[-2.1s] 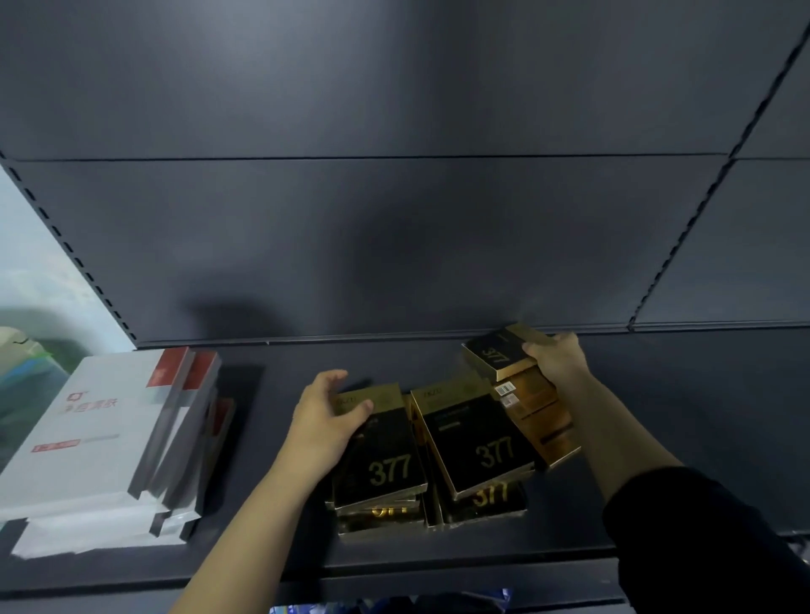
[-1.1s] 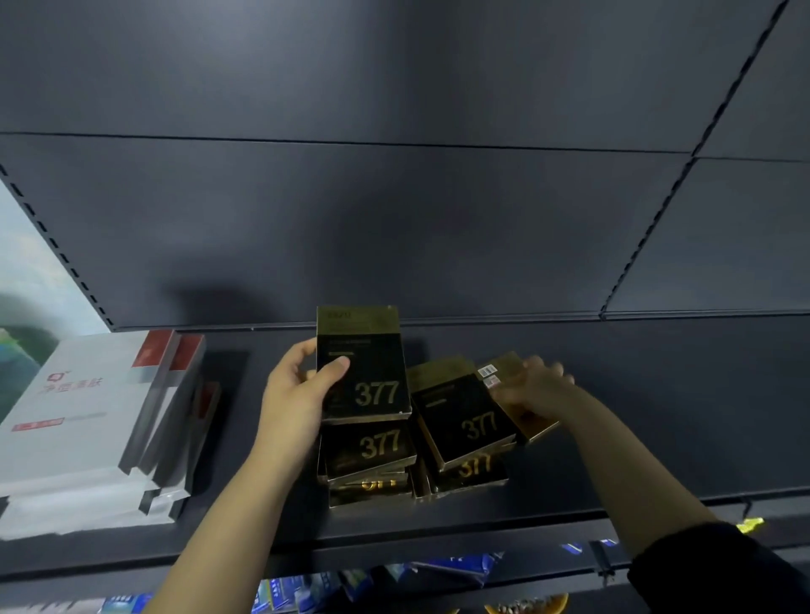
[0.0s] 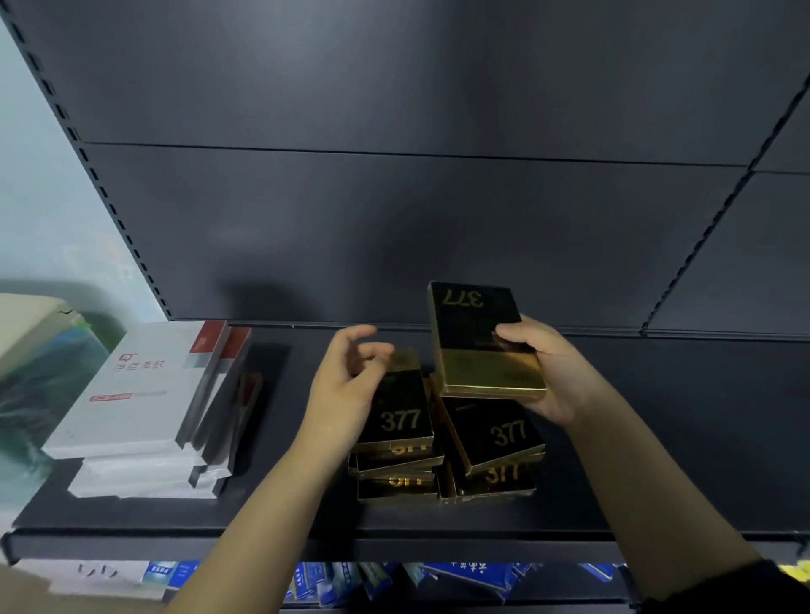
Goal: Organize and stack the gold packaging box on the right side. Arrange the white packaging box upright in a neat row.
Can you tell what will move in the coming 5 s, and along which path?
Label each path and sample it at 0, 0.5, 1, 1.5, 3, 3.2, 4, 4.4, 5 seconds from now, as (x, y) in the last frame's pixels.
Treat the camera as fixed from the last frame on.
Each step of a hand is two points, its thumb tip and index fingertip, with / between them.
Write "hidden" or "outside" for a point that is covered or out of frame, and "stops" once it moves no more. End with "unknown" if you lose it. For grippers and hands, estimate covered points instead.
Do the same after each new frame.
white box with red corner: (137, 386) (137, 386) (137, 386) (137, 386) (152, 389) (203, 394) (288, 399) (233, 314) (226, 302)
white box with red corner: (229, 361) (229, 361) (229, 361) (229, 361) (166, 476) (207, 480) (380, 432) (354, 406) (341, 393)
black and gold 377 box: (395, 403) (395, 403) (390, 398) (396, 397) (454, 367) stops
black and gold 377 box: (485, 339) (472, 338) (495, 408) (482, 413) (525, 376) stops
left hand: (384, 353)/(381, 328) (357, 352)/(355, 336) (375, 379)/(361, 358) (381, 407)/(394, 405) (113, 383)/(152, 394) (156, 382)/(202, 394) (265, 397)/(273, 395) (211, 321)/(215, 315) (211, 323)/(187, 312)
right hand: (493, 326)/(471, 325) (503, 337)/(498, 310) (449, 351)/(452, 349) (498, 390)/(483, 390) (196, 365)/(210, 348) (241, 369)/(256, 353) (365, 354)/(391, 343) (331, 386)/(395, 343) (320, 374)/(368, 335)

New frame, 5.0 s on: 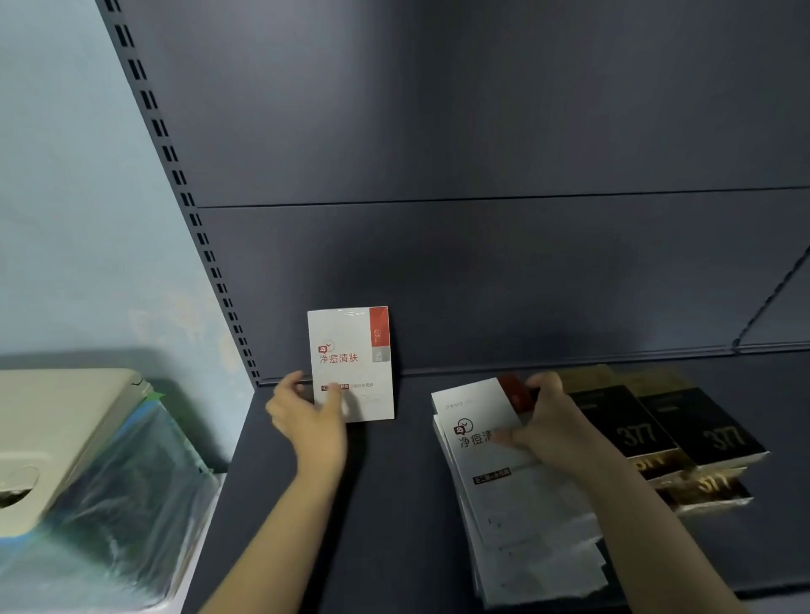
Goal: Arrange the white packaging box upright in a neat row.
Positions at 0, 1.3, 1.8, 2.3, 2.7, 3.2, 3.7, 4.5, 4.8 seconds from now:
white box with red corner: (352, 363) (344, 312) stops
white box with red corner: (506, 456) (345, 377) (340, 324) stops
white box with red corner: hidden (524, 485) (479, 458) (357, 400) (354, 338) stops
white box with red corner: hidden hidden (549, 551) (527, 508) (526, 503) (490, 470) (347, 407) (342, 350) (342, 350)
white box with red corner: hidden hidden hidden hidden hidden (544, 559) (544, 559) (425, 423) (357, 419)
left hand: (334, 387)/(303, 376) (332, 397)/(295, 402) (444, 467)/(443, 442) (336, 403)/(312, 405) (429, 439)/(417, 418) (473, 471)/(463, 463) (329, 420)/(326, 416) (408, 456)/(406, 434) (351, 446)/(329, 423)
right hand: (484, 437)/(523, 389) (470, 458)/(485, 409) (473, 353)/(464, 355) (502, 509)/(485, 452) (476, 422)/(479, 392) (461, 436)/(460, 409) (462, 433)/(455, 381) (462, 390)/(469, 331) (506, 540)/(479, 434)

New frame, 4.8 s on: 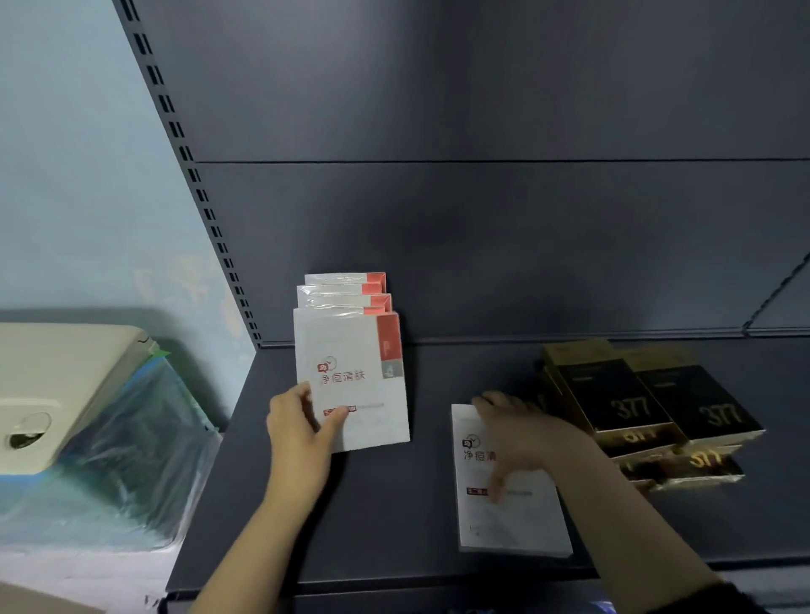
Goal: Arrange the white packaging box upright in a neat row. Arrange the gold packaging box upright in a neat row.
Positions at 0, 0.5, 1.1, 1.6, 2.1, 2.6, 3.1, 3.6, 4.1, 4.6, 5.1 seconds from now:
white box with red corner: (348, 301) (348, 301) (348, 301) (348, 301) (339, 288) (341, 293) (348, 291) stops
white box with red corner: (353, 381) (357, 386) (346, 326) (340, 318) (343, 319) (342, 323) (352, 314) stops
white box with red corner: (509, 481) (472, 434) (347, 403) (344, 384) (343, 383) (342, 381) (353, 384) stops
black and gold 377 box: (607, 386) (607, 386) (607, 386) (607, 386) (607, 386) (607, 386) (607, 386) (610, 386) (486, 346) (473, 325) (480, 291)
black and gold 377 box: hidden hidden hidden hidden hidden hidden hidden (622, 440) (614, 409) (615, 408) (610, 412)
left hand: (346, 406)/(325, 384) (372, 421)/(355, 390) (321, 401)/(280, 375) (302, 355)/(328, 361) (295, 343)/(334, 355) (299, 342)/(330, 355) (336, 278)/(339, 254) (608, 386)/(577, 398) (475, 354)/(477, 347) (467, 329)/(441, 326) (588, 405)/(557, 419)
right hand: (493, 502)/(474, 402) (447, 402)/(451, 367) (377, 363)/(396, 358) (391, 344)/(351, 364) (391, 332)/(359, 342) (391, 328)/(367, 340) (461, 302)/(459, 290) (618, 314)/(606, 305) (597, 401)/(573, 351) (588, 394)/(585, 368) (582, 336)/(581, 338)

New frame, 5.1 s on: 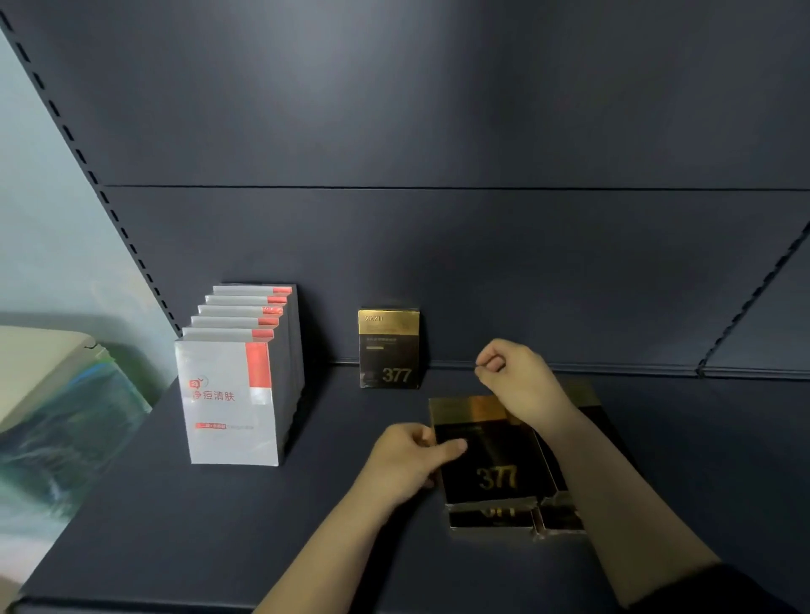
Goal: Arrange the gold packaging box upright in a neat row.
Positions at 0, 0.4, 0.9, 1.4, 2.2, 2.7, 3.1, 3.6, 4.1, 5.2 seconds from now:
black and gold 377 box: (487, 451) (390, 364) (396, 327) stops
black and gold 377 box: hidden (491, 456) (483, 446) (401, 382) (407, 355) stops
black and gold 377 box: hidden hidden hidden (486, 457) (460, 436) (382, 398) (386, 398) (388, 386) (389, 348) (389, 348)
black and gold 377 box: (589, 418) (589, 418) (589, 418) (589, 418) (589, 418) (589, 418) (577, 429) (561, 426) (480, 427) (385, 359)
black and gold 377 box: hidden hidden hidden hidden hidden hidden hidden hidden (560, 462) (499, 417)
left hand: (465, 441)/(443, 453) (373, 365)/(376, 358) (456, 406)/(435, 422) (377, 391)/(379, 389) (421, 425)/(413, 399) (369, 410)/(367, 405) (374, 405)/(337, 382) (375, 393)/(345, 389) (481, 440)/(469, 396) (487, 439)/(479, 407)
right hand: (475, 368)/(473, 369) (458, 384)/(466, 363) (458, 446)/(461, 377) (465, 382)/(466, 359) (438, 410)/(431, 384) (504, 368)/(509, 344) (539, 435)/(538, 385) (559, 371)/(558, 349) (479, 369)/(482, 345) (503, 368)/(498, 338)

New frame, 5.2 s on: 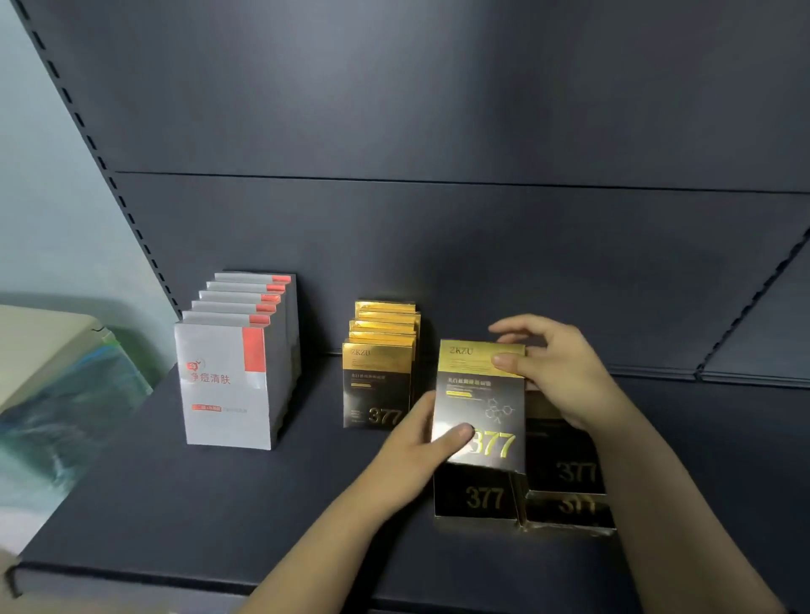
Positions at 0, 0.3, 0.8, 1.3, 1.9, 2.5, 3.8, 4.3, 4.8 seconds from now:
black and gold 377 box: (481, 405) (426, 401) (373, 398) (370, 364) stops
black and gold 377 box: (563, 449) (563, 449) (559, 447) (538, 423) (387, 412) (378, 414) (378, 374) stops
black and gold 377 box: hidden hidden hidden (561, 487) (561, 487) (560, 475) (361, 438) (363, 420) (363, 420)
black and gold 377 box: (476, 494) (476, 494) (476, 494) (476, 494) (476, 494) (476, 494) (476, 494) (476, 494) (510, 494)
left hand: (472, 428)/(466, 398) (416, 432)/(416, 402) (373, 420)/(339, 405) (400, 412)/(388, 394) (379, 419)/(382, 401) (365, 414)/(335, 414) (338, 432)/(338, 428) (460, 494)/(456, 472) (473, 483)/(439, 444)
right hand: (492, 360)/(487, 330) (484, 369)/(478, 337) (540, 462)/(544, 391) (542, 381)/(543, 352) (509, 396)/(513, 375) (528, 467)/(543, 404) (488, 444)/(503, 419) (512, 450)/(552, 431) (571, 471)/(588, 439)

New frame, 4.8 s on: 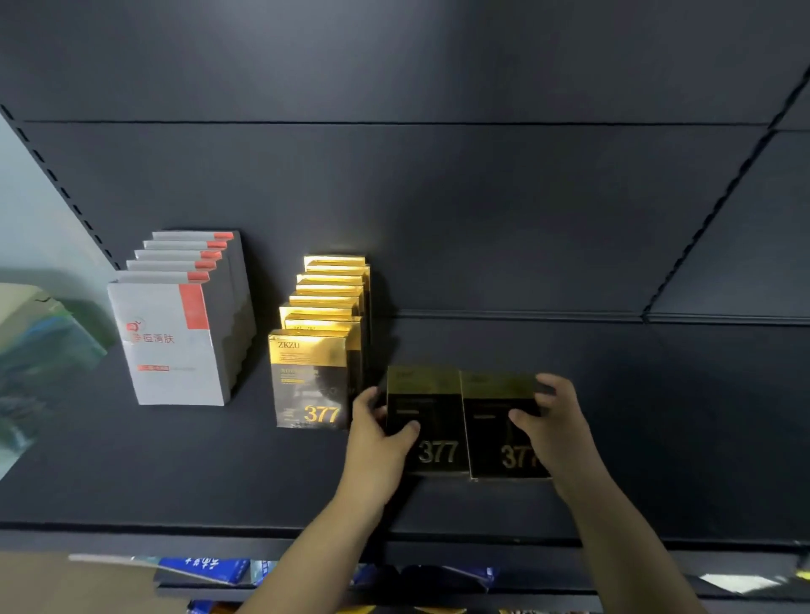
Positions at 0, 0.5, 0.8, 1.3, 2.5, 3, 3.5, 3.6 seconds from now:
black and gold 377 box: (310, 379) (310, 379) (310, 379) (310, 379) (310, 338) (316, 332) (320, 335) (324, 337)
black and gold 377 box: (427, 420) (374, 436) (305, 424) (297, 402) (325, 354) (330, 350) (332, 356) (336, 358)
black and gold 377 box: (506, 425) (497, 430) (449, 429) (345, 432) (304, 406) (310, 398) stops
left hand: (417, 423)/(387, 390) (355, 442)/(357, 418) (288, 433)/(284, 406) (288, 409)/(262, 393) (265, 337)/(313, 343) (271, 330)/(313, 332) (282, 288)/(314, 287) (285, 286)/(318, 282)
right hand: (512, 407)/(530, 378) (523, 419)/(508, 398) (484, 421)/(473, 399) (391, 421)/(386, 395) (368, 348)/(335, 362) (375, 342)/(352, 343) (381, 281)/(360, 279) (378, 283)/(352, 281)

